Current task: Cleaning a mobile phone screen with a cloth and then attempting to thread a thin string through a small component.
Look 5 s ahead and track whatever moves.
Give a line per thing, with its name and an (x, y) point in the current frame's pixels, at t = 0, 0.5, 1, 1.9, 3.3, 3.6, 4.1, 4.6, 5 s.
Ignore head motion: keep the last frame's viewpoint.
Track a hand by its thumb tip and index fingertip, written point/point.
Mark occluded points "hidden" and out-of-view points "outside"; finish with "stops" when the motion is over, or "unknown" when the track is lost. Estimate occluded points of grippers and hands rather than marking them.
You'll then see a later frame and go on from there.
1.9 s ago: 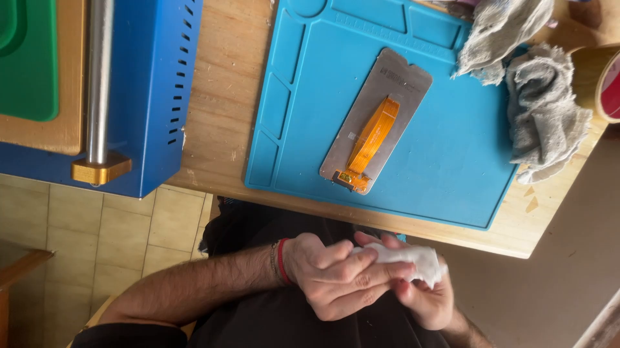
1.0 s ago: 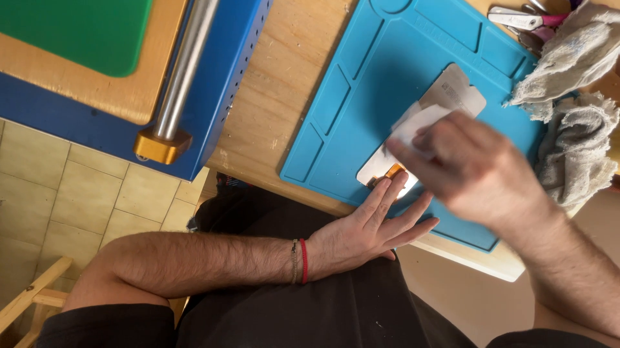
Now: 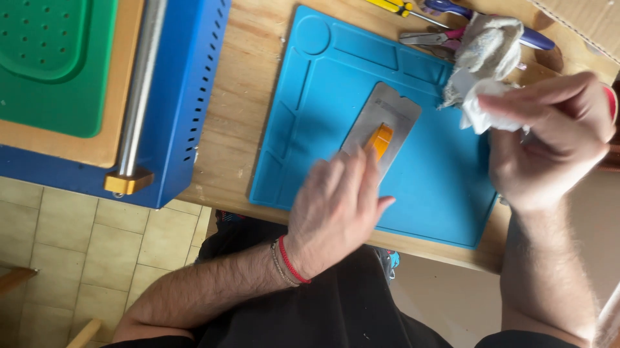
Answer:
phone screen panel: (376, 137) (368, 136) (334, 115) (412, 184) (411, 192) (403, 193) (387, 175) (426, 90) (422, 129)
white cleaning wipe: (489, 106) (508, 121) (581, 109) (416, 160) (404, 199) (399, 206) (408, 322) (473, 96) (573, 81)
left hand: (394, 195)/(372, 148) (364, 163)/(349, 145) (310, 134)/(304, 141) (359, 128)/(436, 116) (392, 139)/(461, 129) (389, 146)/(452, 134) (366, 154)/(355, 108) (448, 0)/(471, 43) (430, 37)/(489, 82)
right hand: (489, 86)/(485, 95) (516, 109)/(514, 114) (590, 105)/(614, 95) (424, 181)/(411, 164) (404, 211)/(408, 183) (407, 216)/(403, 193) (411, 290)/(398, 309) (511, 102)/(477, 87) (594, 106)/(592, 59)

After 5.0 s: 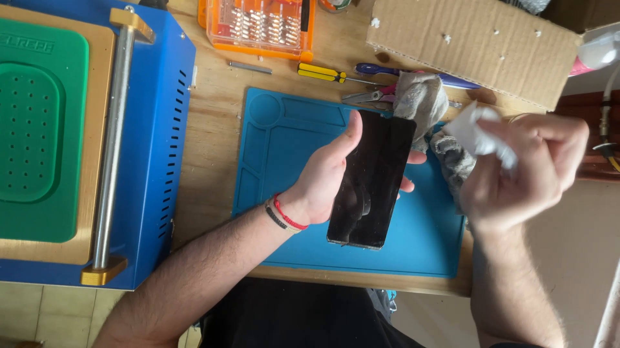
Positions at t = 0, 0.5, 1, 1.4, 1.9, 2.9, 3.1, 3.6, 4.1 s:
phone screen panel: (371, 180) (341, 139) (336, 139) (326, 137) (357, 124) (252, 92) (256, 105) (246, 107) (243, 99)
white cleaning wipe: (480, 133) (453, 188) (401, 206) (389, 214) (398, 196) (504, 151) (439, 153) (494, 139) (467, 167)
grey rag: (450, 159) (450, 159) (450, 159) (450, 159) (450, 159) (450, 159) (442, 152) (416, 128) (431, 128)
frayed light grey rag: (420, 104) (420, 104) (420, 104) (420, 104) (420, 104) (420, 104) (420, 104) (386, 79) (350, 132)
left hand: (354, 111)/(416, 137) (287, 79)/(373, 72) (273, 95)/(358, 74) (274, 145)/(299, 101) (282, 112)/(306, 54) (163, 95)/(292, 61) (160, 100)/(303, 69) (168, 95)/(291, 75) (167, 94)/(282, 58)
right hand: (504, 151)/(486, 118) (475, 192)/(435, 187) (364, 207)/(384, 220) (342, 224)/(347, 224) (356, 211)/(357, 191) (455, 136)/(479, 135) (412, 163)/(424, 109) (430, 147)/(519, 78) (429, 157)/(460, 165)

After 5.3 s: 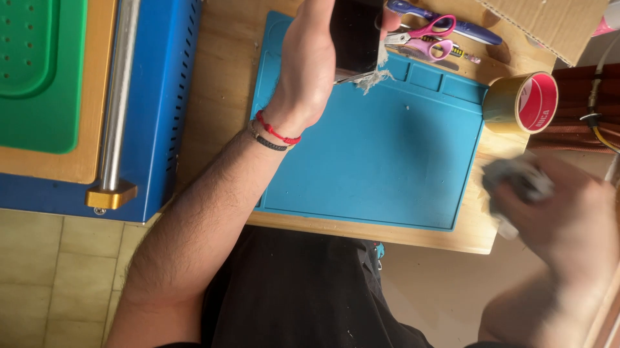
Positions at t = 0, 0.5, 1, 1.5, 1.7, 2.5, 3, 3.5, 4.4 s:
phone screen panel: (356, 34) (377, 57) (383, 56) (369, 58) (374, 51) (370, 27) outside outside outside
white cleaning wipe: (531, 184) (445, 167) (356, 214) (407, 234) (429, 243) (487, 196) (524, 211) hidden hidden
grey rag: (512, 184) (432, 146) (368, 176) (579, 237) (437, 199) (469, 191) (488, 191) (288, 185) (496, 60)
left hand: outside/(386, 11) (364, 24)/(407, 49) (371, 6)/(410, 42) (356, 25)/(397, 51) outside/(400, 40) outside/(401, 8) outside/(412, 9) outside/(404, 9) outside/(404, 9)
right hand: (491, 178)/(516, 180) (456, 170)/(433, 145) (351, 208)/(345, 182) (559, 229)/(574, 224) (422, 223)/(411, 220) (456, 186)/(472, 207) (473, 194)/(494, 190) (295, 211)/(282, 209) (498, 75)/(510, 52)

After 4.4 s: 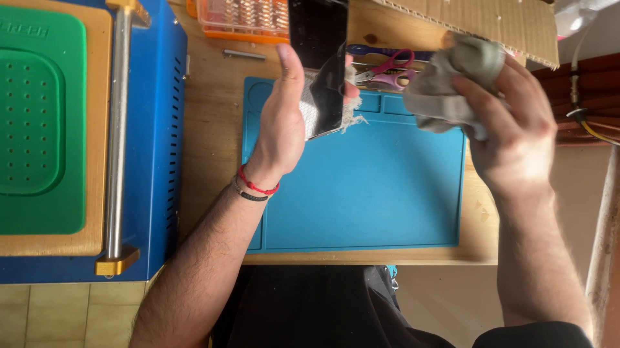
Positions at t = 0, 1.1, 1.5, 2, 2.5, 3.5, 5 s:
phone screen panel: (320, 60) (326, 71) (315, 67) (336, 74) (372, 138) (351, 179) (351, 179)
white cleaning wipe: hidden (455, 85) (359, 118) (439, 102) (505, 103) (403, 114) hidden
grey rag: (453, 85) (414, 94) stops
left hand: (280, 51)/(355, 61) (283, 50)/(359, 66) (267, 48)/(353, 53) (292, 55)/(371, 76) (377, 161)/(364, 157) (405, 135)/(385, 116) (394, 153)/(382, 137)
right hand: (455, 100)/(460, 80) (424, 83)/(435, 79) (342, 127)/(356, 106) (418, 110)/(413, 86) (504, 81)/(488, 75) (477, 119)/(466, 95) unknown

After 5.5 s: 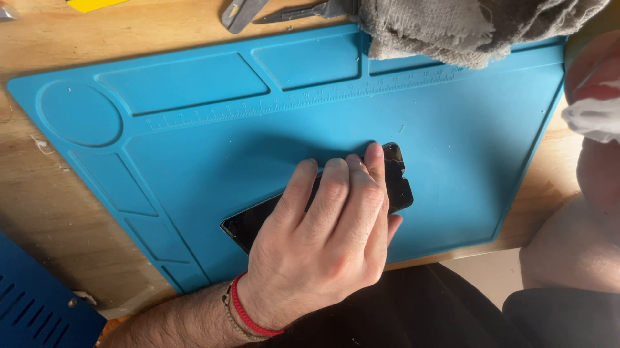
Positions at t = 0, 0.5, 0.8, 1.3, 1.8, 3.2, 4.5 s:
white cleaning wipe: hidden (607, 216) (440, 251) (343, 288) (489, 272) outside outside
left hand: (392, 215)/(375, 148) (401, 200)/(367, 150) (392, 184)/(384, 148) (393, 200)/(393, 157) (354, 180)/(399, 162) outside/(276, 294) outside

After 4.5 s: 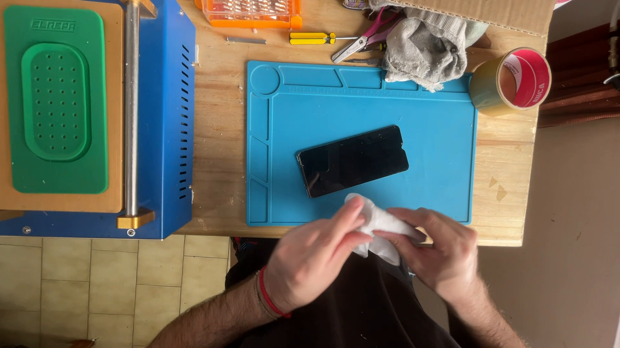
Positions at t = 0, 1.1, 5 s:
white cleaning wipe: (380, 230) (372, 256) (374, 149)
left hand: (368, 236)/(352, 208) (343, 249)/(358, 248) (376, 135)/(375, 136)
right hand: (380, 233)/(393, 213) (399, 276)/(384, 210) unknown

